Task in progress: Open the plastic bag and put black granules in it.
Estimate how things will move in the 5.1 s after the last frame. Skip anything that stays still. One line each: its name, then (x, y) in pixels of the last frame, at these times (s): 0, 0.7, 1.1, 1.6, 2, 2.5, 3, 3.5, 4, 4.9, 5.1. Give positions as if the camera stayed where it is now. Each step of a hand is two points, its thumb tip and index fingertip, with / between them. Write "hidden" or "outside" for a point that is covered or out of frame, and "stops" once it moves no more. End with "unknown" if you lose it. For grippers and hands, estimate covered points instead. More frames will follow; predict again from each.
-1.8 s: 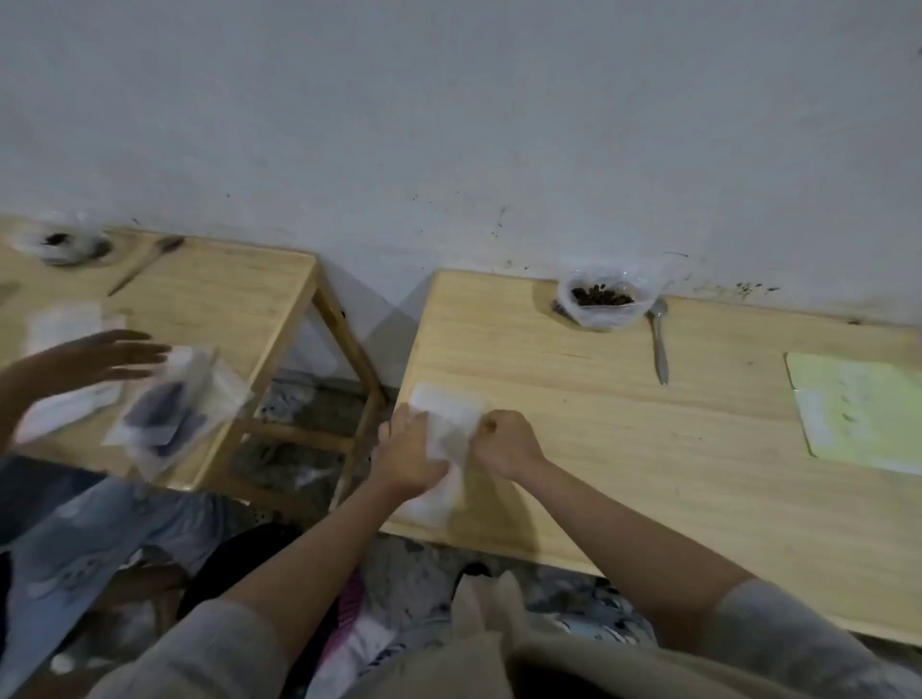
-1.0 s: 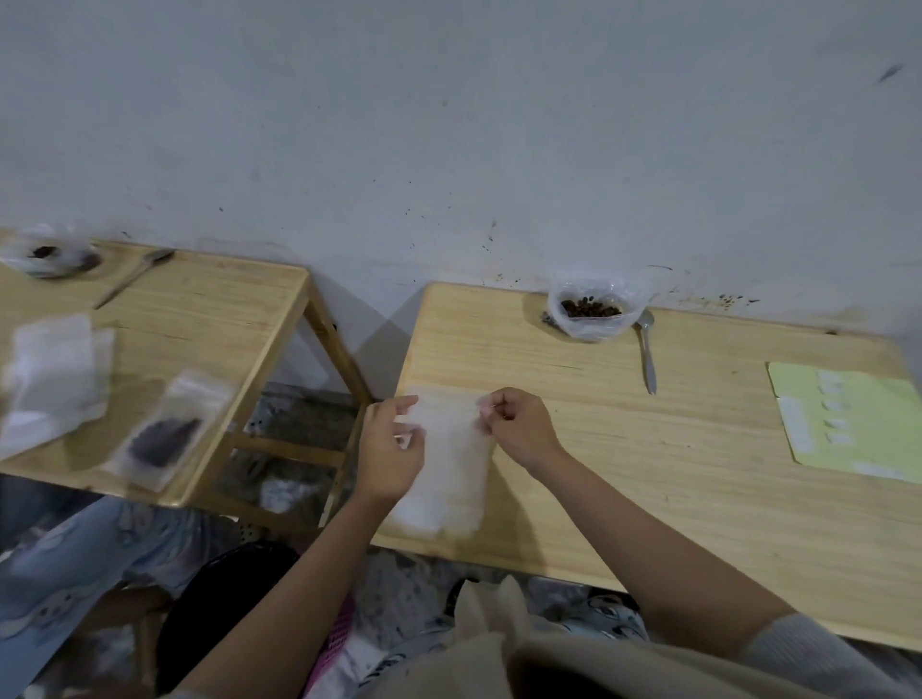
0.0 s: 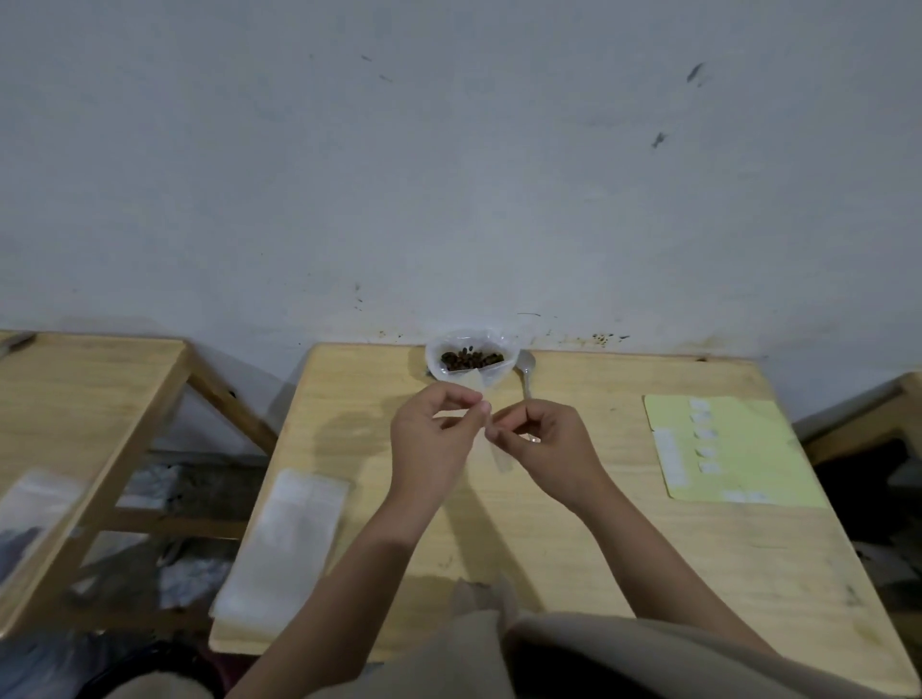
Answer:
clear plastic zip bag: (487, 425) (538, 435) (524, 437) (501, 461) (484, 441) (504, 422) (515, 418) (504, 411) (465, 440) (440, 432) (432, 434)
metal spoon: (526, 380) (526, 380) (526, 380) (526, 380) (526, 380) (526, 380) (526, 380) (526, 380) (527, 383) (516, 343) (505, 368)
left hand: (486, 405)/(482, 403) (526, 421)/(526, 411) (510, 439)/(521, 427) (484, 461)/(487, 451) (533, 504)/(463, 381) (559, 484)/(500, 369) (524, 469)/(482, 369) (531, 444)/(483, 365) (496, 457)/(440, 396) (478, 458)/(418, 394) (470, 458)/(410, 400)
right hand: (489, 431)/(495, 438) (550, 437)/(564, 438) (543, 437)/(552, 443) (525, 447)/(495, 455) (517, 452)/(502, 450) (521, 430)/(519, 405) (544, 417)/(562, 400) (518, 393)/(525, 396) (524, 409)/(534, 420) (531, 334)/(525, 333) (522, 361)/(514, 366)

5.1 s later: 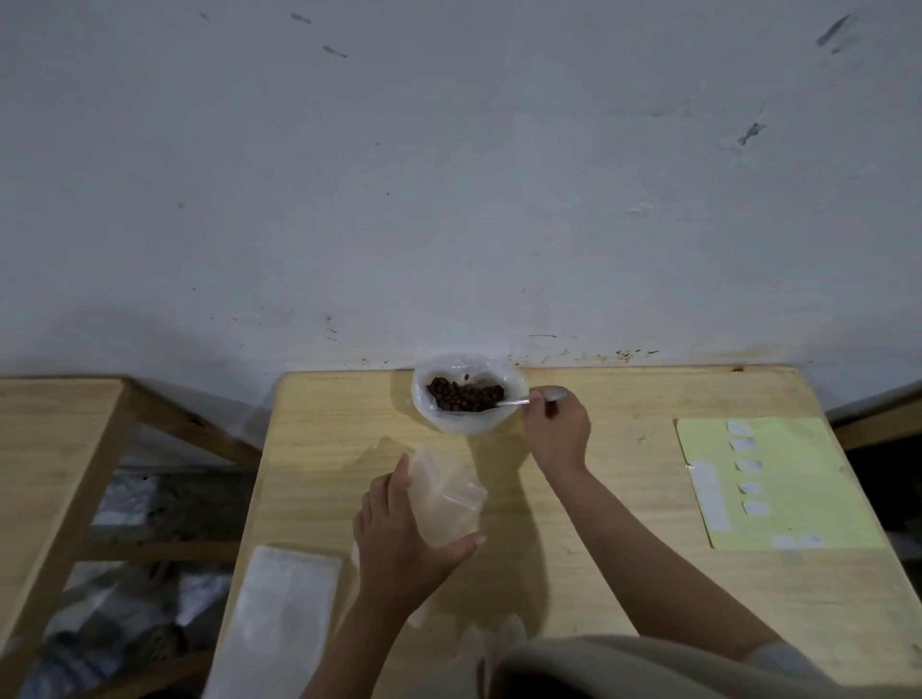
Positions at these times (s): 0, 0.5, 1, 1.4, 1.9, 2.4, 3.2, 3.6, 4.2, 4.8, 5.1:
clear plastic zip bag: (436, 507) (436, 508) (440, 505) (454, 473) (451, 484) (454, 491) (448, 482) (451, 484) (452, 481) (457, 474) (460, 469)
metal spoon: (516, 402) (535, 410) (560, 403) (535, 426) (526, 416) (550, 414) (537, 395) (529, 409) (550, 419) (527, 408) (530, 414)
left hand: (486, 542)/(405, 459) (487, 540)/(404, 456) (490, 542)/(408, 457) (501, 499)/(424, 413) (496, 509)/(426, 440) (497, 523)/(429, 450) (491, 510)/(425, 441) (493, 513)/(428, 441) (494, 509)/(422, 429) (499, 493)/(419, 415) (507, 483)/(411, 401)
right hand: (536, 395)/(527, 400) (558, 401)/(551, 401) (591, 401)/(586, 402) (567, 414)/(559, 415) (545, 408)/(534, 413) (580, 412)/(571, 412) (557, 393)/(549, 388) (546, 407)/(534, 410) (587, 414)/(574, 413) (548, 410)/(543, 406) (578, 419)/(595, 395)

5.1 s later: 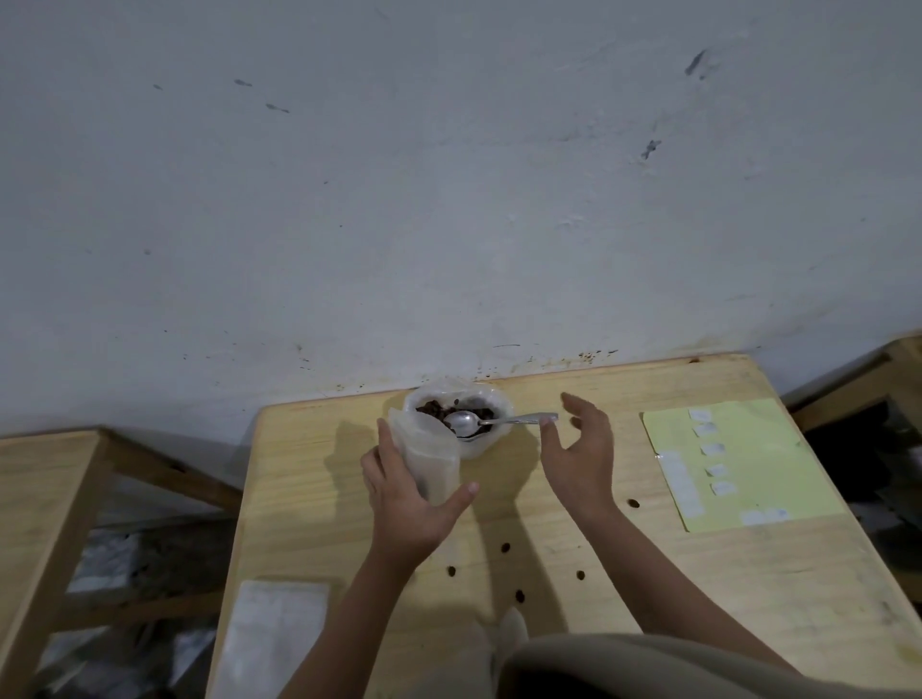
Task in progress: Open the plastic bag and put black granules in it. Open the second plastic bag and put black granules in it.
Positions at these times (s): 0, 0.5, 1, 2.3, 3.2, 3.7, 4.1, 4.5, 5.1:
clear plastic zip bag: (435, 478) (503, 566) (539, 571) (629, 585) (715, 641) (718, 616) (683, 613) (669, 613) (662, 608)
left hand: (480, 486)/(384, 418) (491, 501)/(488, 491) (546, 521)/(514, 488) (587, 510)/(591, 524) (692, 566)/(698, 567) (653, 547)/(657, 556) (632, 552)/(623, 550) (662, 623)/(615, 574) (522, 603)/(511, 565)
right hand: (544, 419)/(558, 395) (520, 478)/(516, 479) (620, 542)/(618, 536) (653, 516)/(668, 543) (706, 573)/(711, 578) (726, 547)/(755, 564) (696, 549)/(715, 545) (680, 567)/(677, 544) (646, 562)/(643, 533)

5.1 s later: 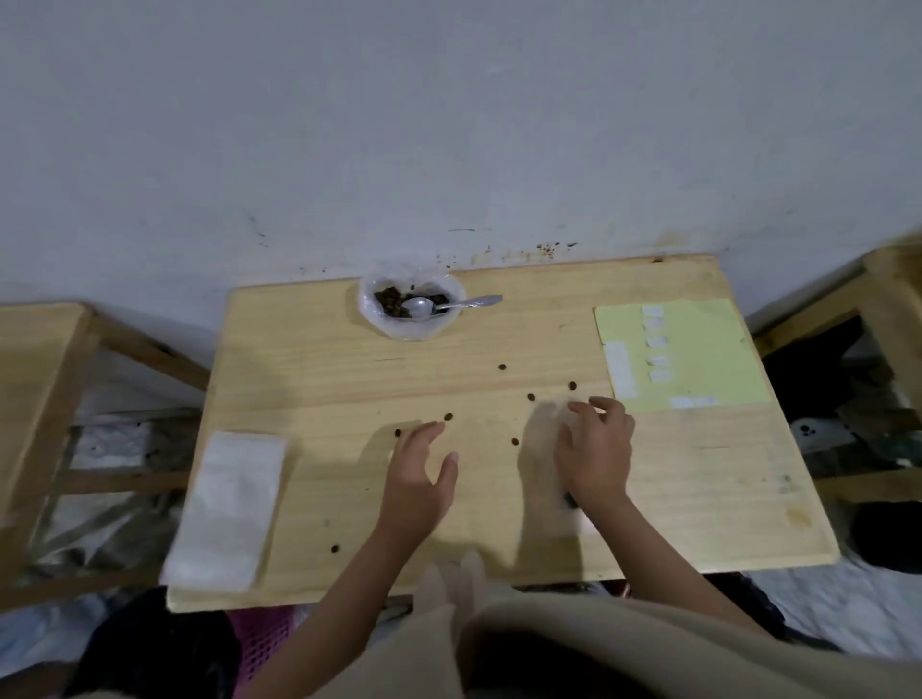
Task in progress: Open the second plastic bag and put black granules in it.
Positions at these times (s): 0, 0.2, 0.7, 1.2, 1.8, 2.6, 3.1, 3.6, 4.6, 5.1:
clear plastic zip bag: (579, 468) (576, 445) stops
clear plastic zip bag: (228, 509) (228, 509) (236, 500) (234, 503) (221, 480) (367, 349) (374, 374) (368, 386) (388, 377) (368, 374)
left hand: (450, 455)/(445, 425) (359, 462)/(351, 437) (245, 507)/(209, 468) (234, 497)/(205, 469) (172, 449)/(191, 427) (366, 357)/(341, 354) (364, 368)/(363, 360) (351, 371)/(345, 355) (374, 377)/(362, 380) (404, 446)/(326, 317)
right hand: (571, 432)/(574, 409) (471, 438)/(472, 417) (269, 480)/(268, 487) (255, 456)/(267, 446) (263, 421)/(263, 431) (367, 392)/(392, 400) (372, 396)/(387, 402) (374, 374)/(393, 392) (414, 361)/(386, 376) (412, 355)/(401, 348)

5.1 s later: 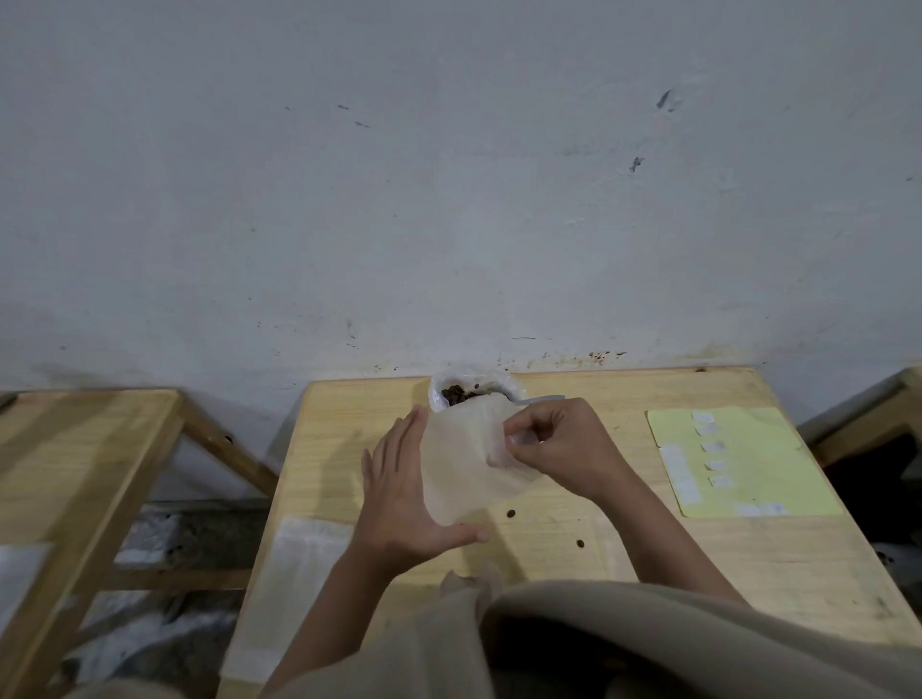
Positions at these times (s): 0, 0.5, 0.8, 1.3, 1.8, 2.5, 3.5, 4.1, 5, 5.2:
clear plastic zip bag: (467, 458) (470, 464) (471, 463) (462, 469) (455, 450) (457, 446) (439, 455) (449, 449) (452, 433) (455, 428)
metal spoon: (530, 399) (530, 399) (530, 399) (530, 399) (510, 396) (514, 409) (534, 393) (507, 415) (532, 388) (513, 398)
left hand: (497, 532)/(425, 406) (464, 516)/(426, 419) (482, 521)/(427, 420) (510, 498)/(436, 428) (489, 460)/(440, 408) (496, 461)/(452, 391) (479, 475)/(423, 398) (485, 473)/(436, 401) (493, 449)/(431, 382) (495, 442)/(436, 367)
right hand: (505, 443)/(501, 435) (496, 471)/(515, 451) (509, 447)/(512, 445) (509, 420)/(516, 423) (533, 392)/(528, 390) (529, 407)/(521, 406) (560, 391)/(547, 387) (522, 415)/(512, 411) (560, 388)/(549, 383) (533, 393)/(527, 390)

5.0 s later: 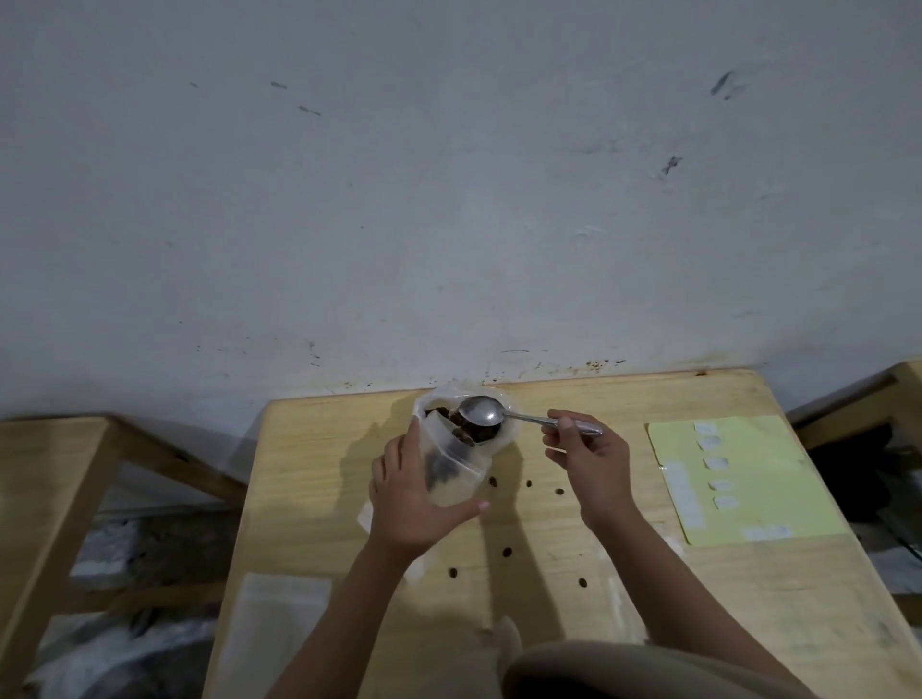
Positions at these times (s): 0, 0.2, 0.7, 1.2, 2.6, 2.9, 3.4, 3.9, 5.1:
clear plastic zip bag: (441, 478) (445, 480) (448, 481) (442, 504) (420, 514) (426, 501) (429, 494) (446, 496) (614, 623)
metal spoon: (530, 418) (506, 425) (504, 428) (504, 428) (500, 430) (512, 434) (505, 427) (498, 438) (498, 438)
left hand: (490, 501)/(412, 414) (493, 496)/(419, 403) (497, 480)/(411, 408) (488, 509)/(401, 434) (463, 514)/(383, 446) (470, 512)/(394, 438) (472, 506)/(396, 429) (485, 496)/(403, 422) (593, 571)/(592, 575)
right hand: (563, 420)/(550, 414) (530, 422)/(523, 418) (489, 452)/(479, 455) (521, 440)/(515, 452) (524, 431)/(509, 427) (547, 430)/(530, 430) (534, 424)/(521, 419) (489, 456)/(478, 465) (617, 575)/(618, 575)

